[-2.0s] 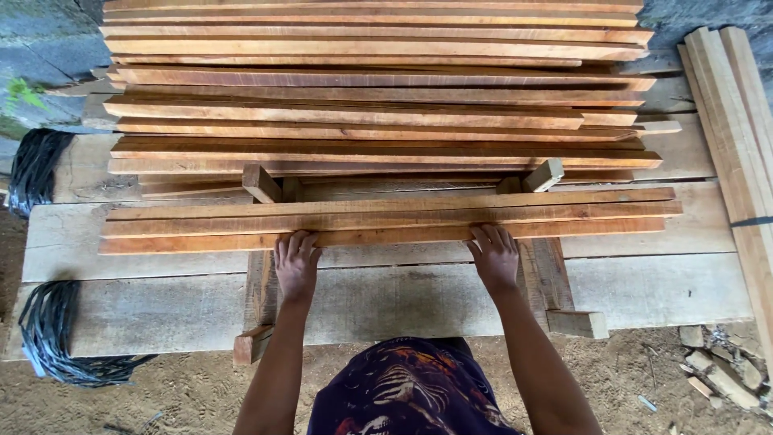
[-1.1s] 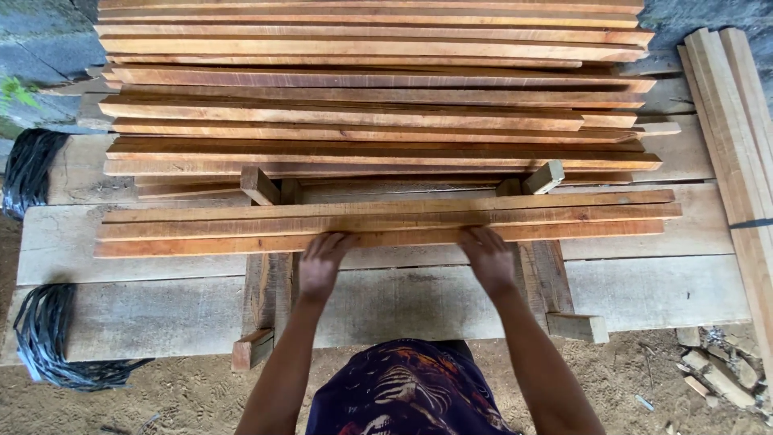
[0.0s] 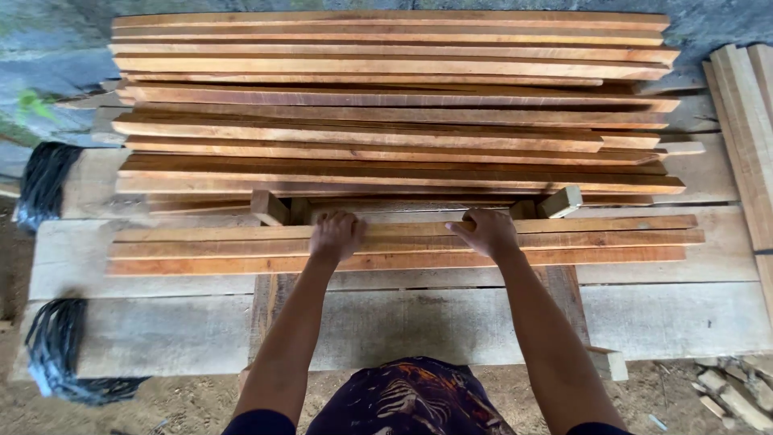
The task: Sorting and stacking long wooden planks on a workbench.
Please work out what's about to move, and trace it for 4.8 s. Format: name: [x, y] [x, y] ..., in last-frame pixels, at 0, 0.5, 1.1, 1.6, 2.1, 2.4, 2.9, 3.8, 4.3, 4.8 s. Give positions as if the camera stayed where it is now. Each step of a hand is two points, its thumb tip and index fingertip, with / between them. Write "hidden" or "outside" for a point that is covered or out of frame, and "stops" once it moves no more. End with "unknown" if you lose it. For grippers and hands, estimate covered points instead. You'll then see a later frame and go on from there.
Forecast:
pale yellow wooden plank: [393, 66] [393, 66] [393, 66] [393, 66] [382, 70] [385, 74] [388, 103] [402, 213] [394, 257] [393, 257]
left hand: [362, 222]/[353, 227] [359, 214]/[352, 227] [335, 127]/[332, 128] [334, 82]/[321, 49] [340, 75]/[323, 68] [327, 87]/[322, 58] [324, 118]/[313, 92] [328, 219]/[324, 205] [342, 266]/[327, 253] [349, 268]/[339, 250]
right hand: [450, 229]/[467, 225] [457, 212]/[473, 226] [480, 131]/[482, 126] [478, 83]/[490, 50] [472, 84]/[490, 66] [475, 87]/[486, 59] [489, 108]/[506, 85] [489, 217]/[505, 195] [485, 259]/[494, 243] [472, 266]/[482, 247]

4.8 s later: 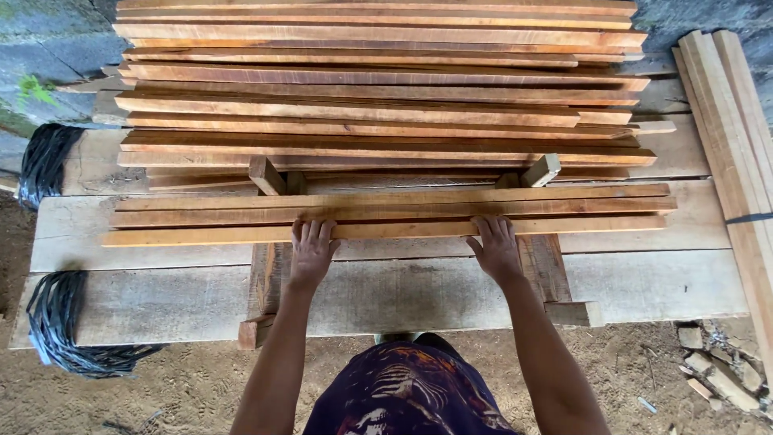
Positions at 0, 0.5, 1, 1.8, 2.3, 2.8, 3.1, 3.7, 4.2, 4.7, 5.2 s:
left hand: [344, 241]/[334, 223] [326, 240]/[326, 223] [373, 239]/[383, 211] [338, 251]/[341, 201] [339, 252]/[342, 202] [388, 253]/[382, 197] [389, 255]/[380, 201] [387, 224]/[373, 200] [378, 203]/[369, 210] stops
right hand: [463, 237]/[473, 219] [474, 231]/[478, 223] [417, 234]/[413, 209] [460, 247]/[470, 195] [440, 249]/[451, 197] [437, 247]/[448, 199] [436, 247]/[447, 199] [434, 216]/[446, 203] [439, 207]/[454, 210] [439, 204]/[456, 207] [443, 197]/[461, 201]

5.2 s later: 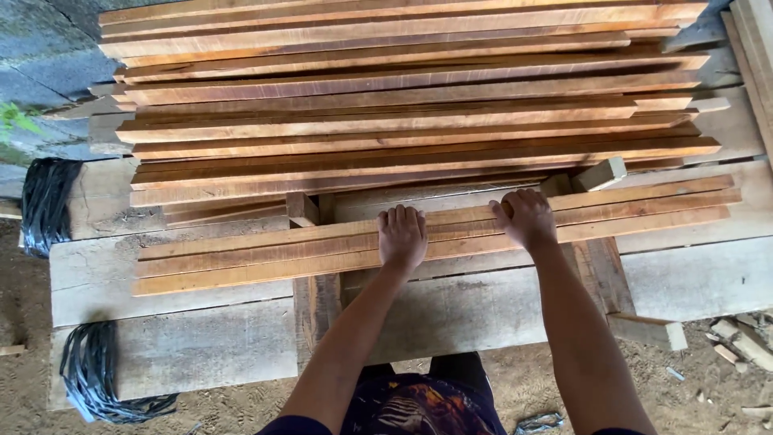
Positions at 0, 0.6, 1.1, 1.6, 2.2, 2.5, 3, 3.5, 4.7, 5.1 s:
pinkish wooden plank: [399, 29] [399, 29] [399, 29] [399, 29] [399, 29] [399, 29] [415, 39] [417, 61] [433, 126] [428, 145]
tan wooden plank: [393, 12] [393, 12] [393, 12] [393, 12] [393, 12] [393, 12] [408, 22] [409, 48] [430, 118] [423, 130]
light orange wooden plank: [408, 2] [408, 2] [408, 2] [408, 2] [408, 2] [407, 3] [408, 4] [408, 32] [416, 91] [416, 91]
left hand: [423, 213]/[414, 221] [427, 213]/[418, 219] [399, 172]/[390, 176] [359, 86]/[354, 79] [368, 48]/[349, 27] [373, 45]/[344, 16] [376, 53]/[349, 7] [385, 61]/[351, 22] [382, 142]/[372, 136] [382, 153]/[364, 123]
right hand: [488, 206]/[506, 207] [496, 199]/[510, 208] [504, 154]/[514, 160] [516, 82]/[525, 70] [493, 41]/[517, 12] [484, 30]/outside [485, 28]/outside [486, 54]/[510, 26] [505, 137]/[533, 113] [508, 138]/[523, 108]

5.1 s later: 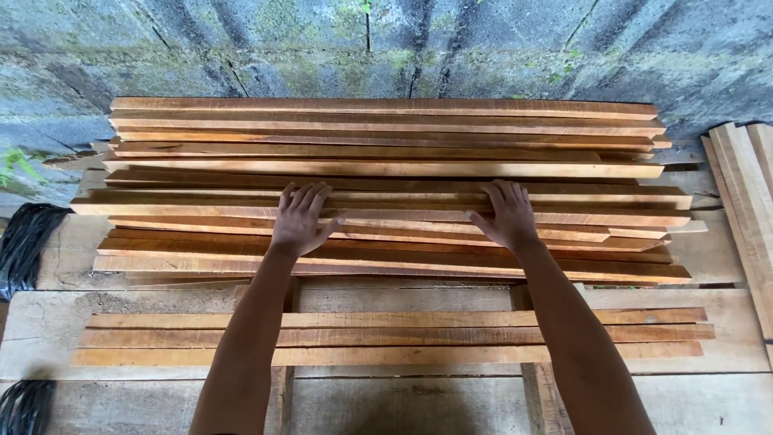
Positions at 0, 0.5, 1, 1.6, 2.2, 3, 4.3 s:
reddish-brown saw-marked plank: [386, 123] [386, 123] [386, 123] [386, 123] [386, 115] [388, 150] [383, 137]
left hand: [341, 216]/[328, 186] [325, 132]/[316, 115] [342, 126]/[319, 91] [345, 125]/[325, 93] [346, 135]/[328, 101] [349, 142]/[332, 116] [338, 116]/[319, 107]
right hand: [468, 214]/[482, 187] [488, 138]/[500, 114] [461, 116]/[488, 94] [460, 117]/[488, 95] [454, 142]/[478, 110] [461, 136]/[475, 116] [452, 112]/[472, 112]

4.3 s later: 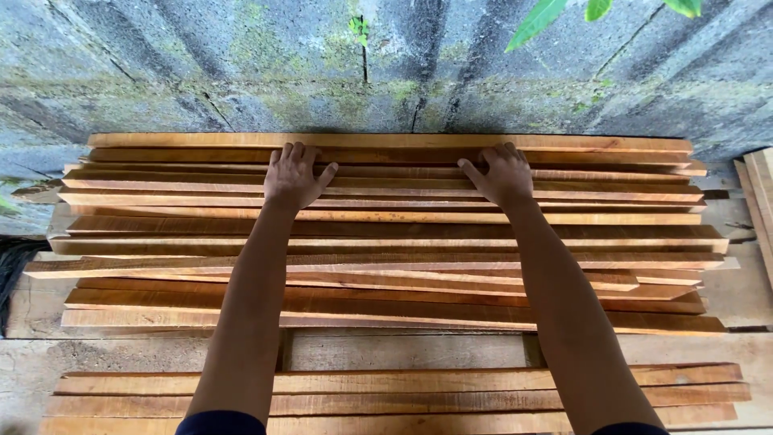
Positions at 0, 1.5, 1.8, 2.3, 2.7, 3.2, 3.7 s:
reddish-brown saw-marked plank: [384, 187] [396, 269] [412, 311] [397, 402] outside outside outside
left hand: [335, 169]/[313, 157] [322, 265]/[317, 242] [319, 302]/[308, 291] [332, 393]/[311, 374] outside/[312, 431] outside outside
right hand: [461, 166]/[483, 163] [498, 273]/[519, 246] [497, 309]/[526, 295] [496, 388]/[527, 373] outside/[530, 422] outside outside

